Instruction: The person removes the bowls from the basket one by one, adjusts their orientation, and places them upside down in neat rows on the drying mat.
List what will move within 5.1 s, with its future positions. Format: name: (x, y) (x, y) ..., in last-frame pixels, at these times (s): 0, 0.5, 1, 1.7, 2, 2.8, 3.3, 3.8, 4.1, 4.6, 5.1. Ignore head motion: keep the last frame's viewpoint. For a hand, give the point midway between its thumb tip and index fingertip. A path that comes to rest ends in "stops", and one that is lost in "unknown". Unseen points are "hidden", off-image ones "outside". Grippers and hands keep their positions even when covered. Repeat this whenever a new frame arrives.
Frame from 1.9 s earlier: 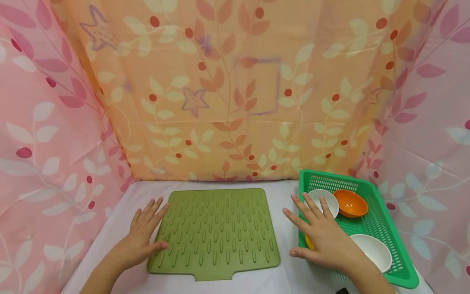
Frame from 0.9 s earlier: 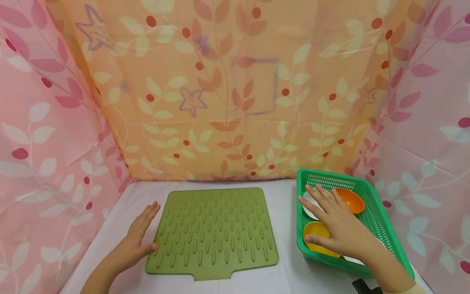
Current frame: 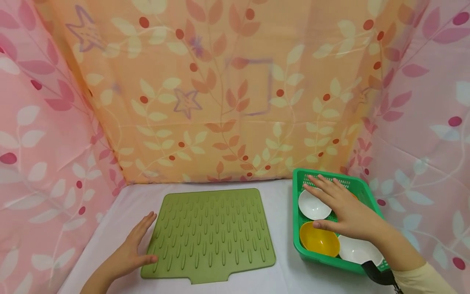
left hand: (155, 239) (154, 244) (153, 250) (152, 254) stops
right hand: (309, 206) (310, 201) (314, 196) (315, 201) (317, 202) (316, 201) (314, 205) (313, 205) (313, 204) (316, 196) (314, 197)

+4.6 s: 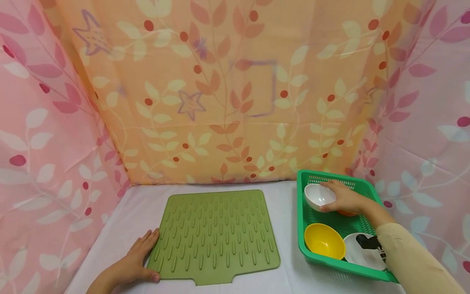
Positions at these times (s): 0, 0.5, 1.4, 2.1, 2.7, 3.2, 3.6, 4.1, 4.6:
small white bowl: (320, 197) (319, 198) (298, 208) (271, 229) (257, 239) (248, 243) (241, 242) stops
left hand: (157, 255) (157, 255) (157, 255) (156, 255) (156, 256) (156, 256) (156, 256) (157, 249) (173, 222)
right hand: (320, 197) (319, 198) (297, 210) (269, 230) (256, 241) (247, 246) (240, 245) stops

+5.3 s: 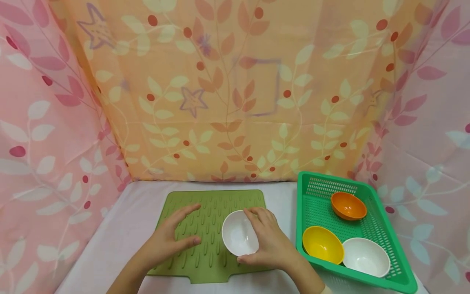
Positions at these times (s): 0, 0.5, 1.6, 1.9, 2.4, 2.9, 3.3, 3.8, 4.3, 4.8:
small white bowl: (241, 234) (243, 230) (238, 234) (237, 234) (236, 234) (235, 234) (234, 232) (228, 226) (226, 222) (229, 225)
left hand: (199, 223) (206, 226) (220, 238) (222, 238) (223, 243) (223, 242) (222, 238) (217, 232) stops
right hand: (240, 237) (241, 234) (236, 237) (235, 238) (235, 239) (234, 238) (233, 237) (234, 230) (240, 219) (238, 223)

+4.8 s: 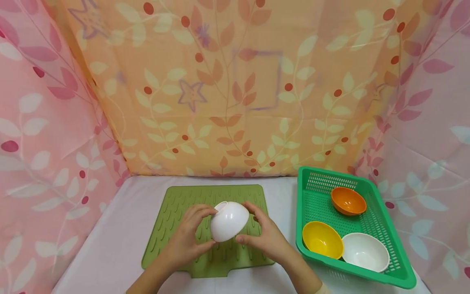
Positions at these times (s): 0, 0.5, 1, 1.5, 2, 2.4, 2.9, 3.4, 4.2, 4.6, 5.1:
small white bowl: (229, 221) (232, 226) (234, 225) (232, 225) (229, 227) (226, 222) (221, 216) (206, 204) (187, 196) (185, 190) (187, 192)
left hand: (216, 231) (217, 234) (218, 230) (218, 230) (218, 229) (217, 226) (212, 220) (197, 209) (178, 201) (176, 194) (179, 194)
right hand: (239, 219) (237, 223) (236, 223) (237, 222) (235, 224) (235, 222) (231, 218) (217, 206) (196, 197) (193, 191) (194, 193)

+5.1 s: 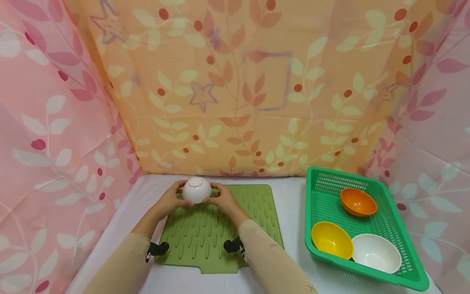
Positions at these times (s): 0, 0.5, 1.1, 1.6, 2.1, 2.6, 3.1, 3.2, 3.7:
right hand: (204, 192) (202, 195) (203, 198) (203, 199) (205, 197) (206, 183) (226, 167) (233, 164) (275, 153)

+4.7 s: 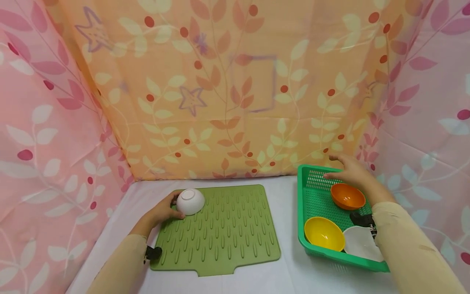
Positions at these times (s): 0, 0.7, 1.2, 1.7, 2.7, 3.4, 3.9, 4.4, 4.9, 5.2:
orange bowl: (348, 197) (348, 197) (348, 197) (348, 197) (345, 198) (345, 185) (337, 176) (318, 173) (300, 184) (289, 190)
right hand: (326, 166) (343, 185) (348, 189) (349, 193) (348, 199) (346, 188) (337, 178) (320, 175) (300, 185) (288, 192)

